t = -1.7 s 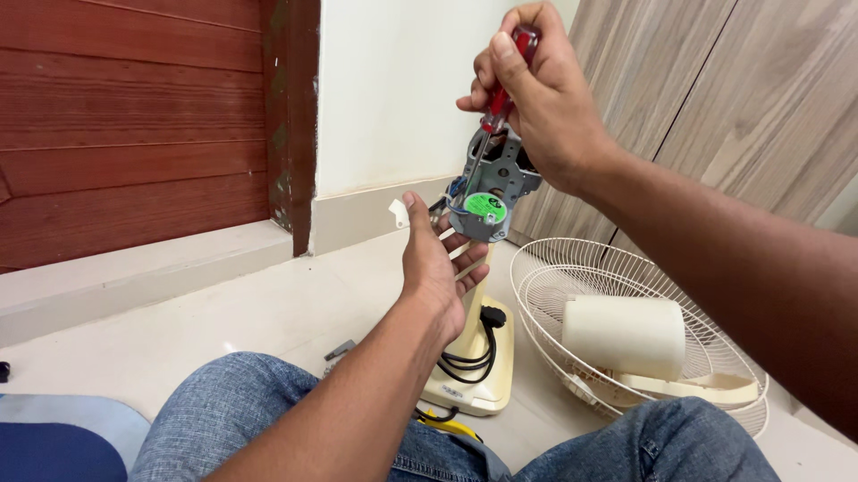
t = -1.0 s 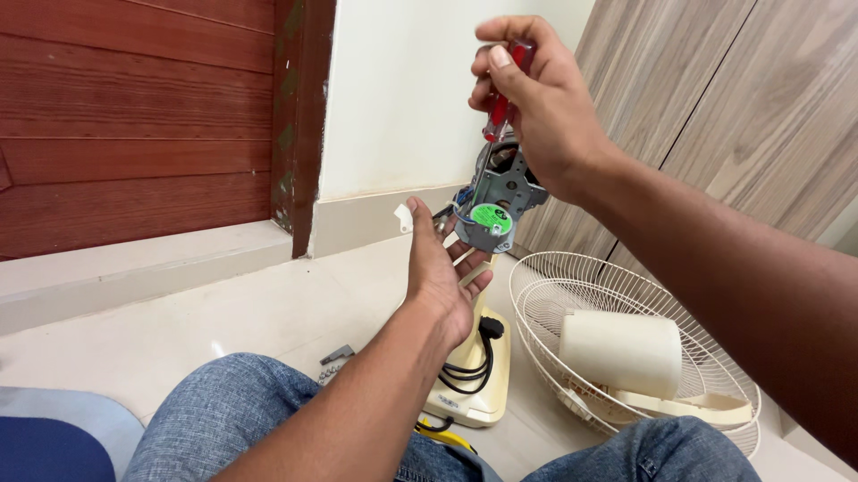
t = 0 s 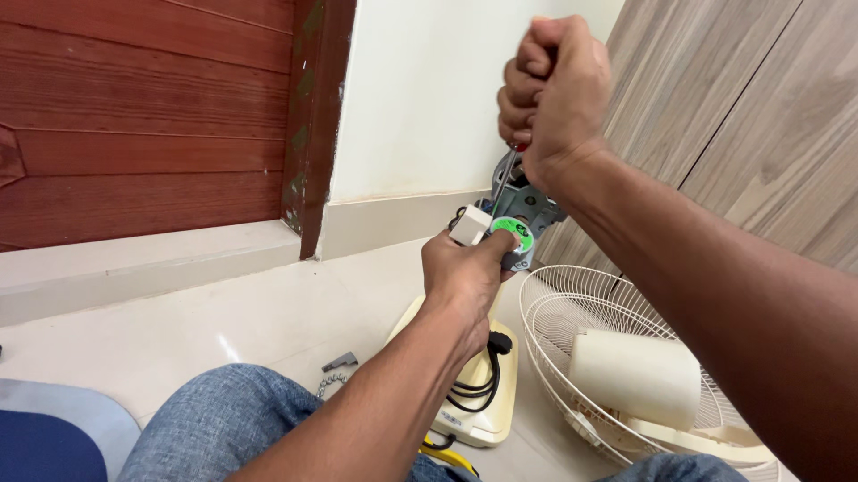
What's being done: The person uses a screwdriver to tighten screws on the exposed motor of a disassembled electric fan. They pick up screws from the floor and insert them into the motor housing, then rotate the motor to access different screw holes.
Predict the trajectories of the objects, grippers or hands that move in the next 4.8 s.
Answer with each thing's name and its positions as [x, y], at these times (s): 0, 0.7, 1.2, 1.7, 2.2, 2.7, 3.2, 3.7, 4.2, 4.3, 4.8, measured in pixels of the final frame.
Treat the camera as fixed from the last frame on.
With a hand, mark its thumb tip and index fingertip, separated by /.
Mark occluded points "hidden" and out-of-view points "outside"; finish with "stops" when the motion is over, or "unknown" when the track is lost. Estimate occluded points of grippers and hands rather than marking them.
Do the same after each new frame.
red-handled screwdriver: [519, 143] [551, 143] [665, 219] [629, 282] [639, 257] [635, 254] [653, 228] [614, 288] [581, 340] [585, 343] [602, 351]
cream fan stand with exposed motor: [504, 268] [500, 270] [517, 271] [524, 266] [526, 263] [526, 267] [525, 269] [514, 276] [510, 282] stops
left hand: [515, 236]/[507, 234] [485, 220]/[494, 229] [515, 221]/[511, 231] [540, 221]/[510, 232] [538, 221]/[501, 234] [530, 219]/[505, 233] [531, 218]/[503, 236] [522, 304]/[470, 278] [534, 286]/[494, 260] [531, 287]/[492, 261] [532, 292]/[498, 267]
right hand: [548, 20]/[557, 75] [560, 63]/[552, 95] [748, 170]/[705, 196] [684, 300]/[641, 294] [700, 276]/[653, 266] [691, 267]/[654, 263] [712, 251]/[681, 246] [664, 296]/[650, 300] [614, 342]/[599, 338] [618, 348]/[605, 345] [642, 358]/[629, 358]

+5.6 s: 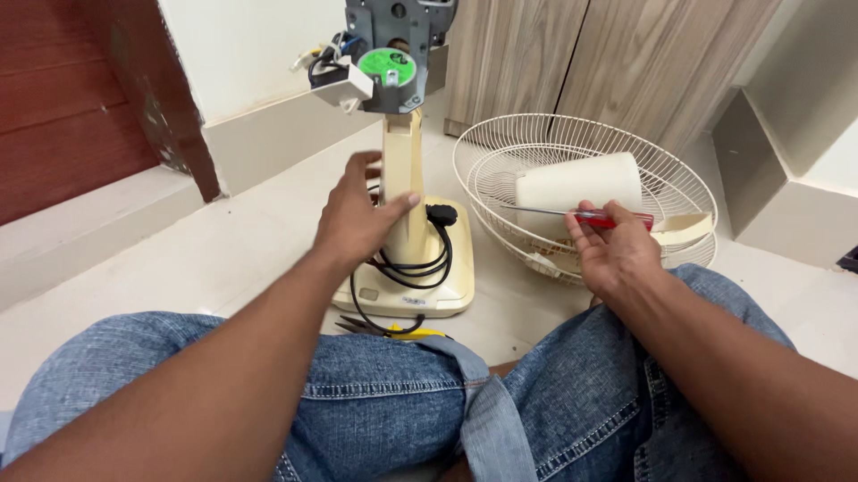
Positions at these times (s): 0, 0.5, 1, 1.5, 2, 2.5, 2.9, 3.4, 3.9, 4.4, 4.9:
red-handled screwdriver: [576, 214] [540, 225] [532, 228] [535, 222] [485, 214] [371, 252] [360, 261] [366, 259] [357, 272] [358, 279] [402, 241]
left hand: [413, 198]/[374, 159] [408, 230]/[366, 181] [411, 221]/[392, 164] [419, 209]/[388, 160] [304, 210]/[295, 197] [253, 284]/[249, 296] [271, 263]/[266, 304] [234, 248]/[238, 294] [248, 246]/[251, 296] [261, 235]/[261, 284] [266, 227]/[267, 265]
right hand: [611, 206]/[600, 212] [579, 211]/[566, 220] [570, 214]/[557, 220] [575, 208]/[561, 216] [511, 190]/[508, 196] [382, 239]/[383, 228] [368, 248]/[368, 239] [374, 247]/[376, 237] [366, 268]/[361, 252] [359, 279]/[355, 266] [413, 226]/[417, 219]

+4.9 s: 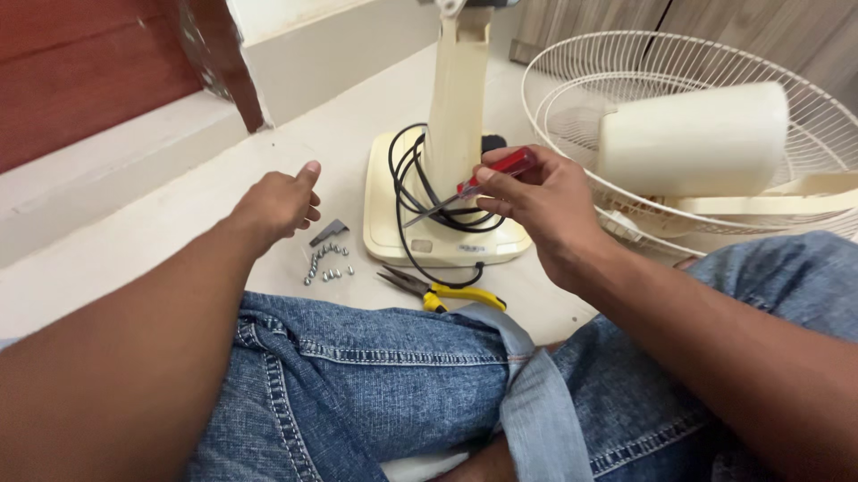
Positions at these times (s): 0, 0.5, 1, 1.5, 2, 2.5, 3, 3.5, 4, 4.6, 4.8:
red-handled screwdriver: [468, 189] [607, 103] outside outside outside [754, 120] [723, 157] [733, 162] [730, 127] [608, 16] [556, 51]
left hand: [315, 165]/[314, 206] [331, 95]/[352, 139] outside outside outside [453, 124]/[461, 146] [414, 141]/[428, 150] [409, 134]/[424, 146] [410, 129]/[423, 142] [479, 135]/[463, 150] [457, 150]/[443, 159]
right hand: [484, 171]/[488, 163] [660, 71]/[652, 66] outside outside outside [797, 100]/[799, 105] [743, 142]/[750, 128] [741, 142]/[742, 128] [753, 91]/[756, 78] outside outside/[585, 5]

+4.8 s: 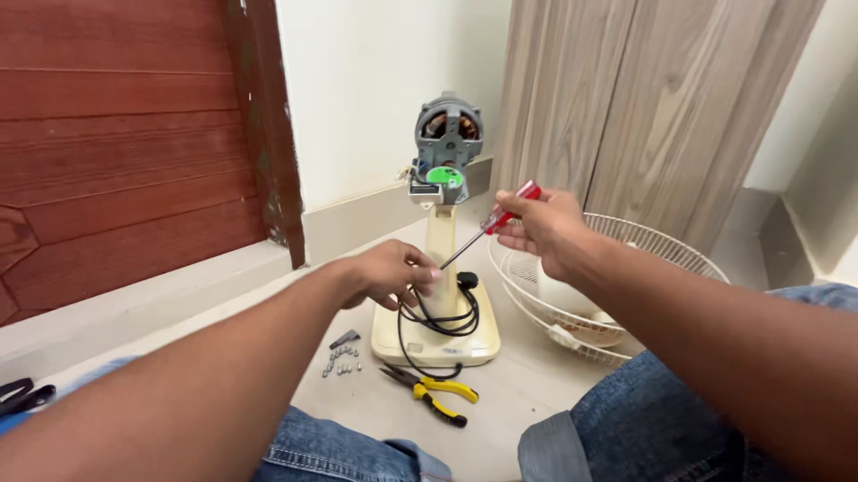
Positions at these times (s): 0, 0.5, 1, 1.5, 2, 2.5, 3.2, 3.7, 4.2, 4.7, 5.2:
red-handled screwdriver: [491, 224] [467, 299] [415, 316] [424, 346] [461, 338] stops
small silver screw: [359, 367] [359, 367] [359, 367] [359, 367] [359, 367] [359, 367] [369, 363] [369, 362] [390, 320] [394, 306] [396, 307]
left hand: [438, 273]/[431, 280] [411, 293]/[420, 316] [370, 277]/[379, 298] [369, 291]/[380, 314] [380, 350]/[374, 340] [366, 370]/[361, 356] [369, 370]/[365, 359] [371, 369]/[365, 363] [392, 320]/[389, 322] [387, 301]/[385, 300] [388, 302]/[394, 306]
right hand: [500, 195]/[503, 203] [506, 291]/[495, 297] [433, 322]/[438, 338] [427, 342]/[426, 357] [458, 340]/[462, 346] [457, 352]/[465, 343] [453, 353]/[459, 341] stops

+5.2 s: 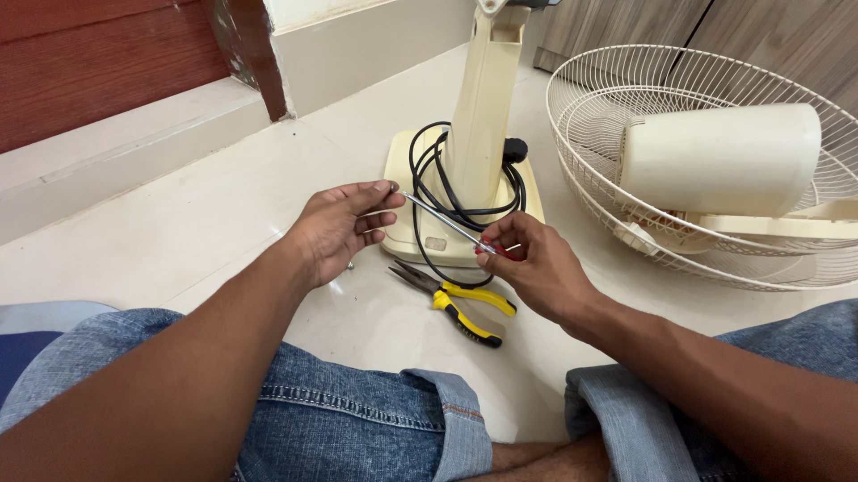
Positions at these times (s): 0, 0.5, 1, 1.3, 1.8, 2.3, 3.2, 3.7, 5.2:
red-handled screwdriver: [485, 249] [489, 249] [484, 243] [480, 248] [473, 255] [481, 288] [510, 289] [650, 172] outside
small silver screw: [398, 190] [402, 200] [398, 210] [395, 209] [393, 213] [414, 230] [427, 191] outside outside
left hand: [385, 186]/[395, 191] [393, 197]/[401, 205] [393, 203]/[395, 217] [392, 199]/[391, 217] [395, 204]/[389, 222] [415, 218]/[407, 239] [415, 192]/[438, 242] [557, 118]/[580, 196] outside
right hand: [479, 258]/[487, 246] [480, 258]/[492, 245] [480, 255]/[490, 240] [486, 231]/[481, 252] [478, 256]/[469, 257] [464, 297]/[445, 244] [473, 261]/[449, 209] [629, 109]/[619, 35] outside

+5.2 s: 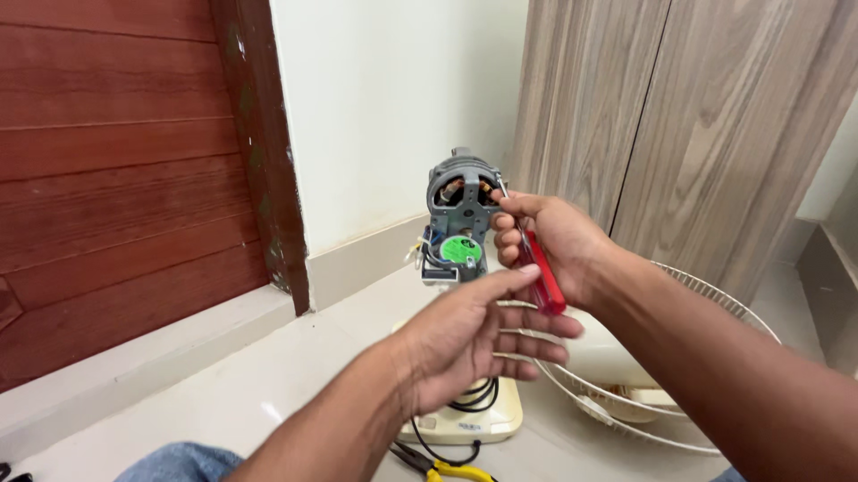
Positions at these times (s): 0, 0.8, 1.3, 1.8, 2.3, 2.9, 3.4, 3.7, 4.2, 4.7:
red-handled screwdriver: [527, 244] [529, 233] [540, 245] [518, 223] [521, 230] [518, 230] [506, 235] [511, 237] [514, 231] [505, 230]
small silver screw: [497, 175] [524, 166] [495, 181] [484, 169] [503, 174] [506, 177] [480, 177] [481, 180] [481, 179] [474, 184]
left hand: [525, 267]/[556, 306] [560, 242]/[537, 281] [541, 280]/[569, 299] [539, 244]/[545, 280] [510, 232]/[555, 265] [527, 237]/[536, 265] [505, 249]/[538, 276] [512, 270]/[562, 282] [512, 256]/[552, 296] [525, 260]/[549, 287]
right hand: [501, 194]/[495, 202] [553, 215]/[507, 256] [565, 241]/[531, 271] [536, 209]/[499, 251] [534, 206]/[497, 235] [530, 206]/[497, 246] [530, 229]/[497, 258] [519, 215]/[475, 253] [538, 220]/[497, 262] [534, 226]/[502, 269]

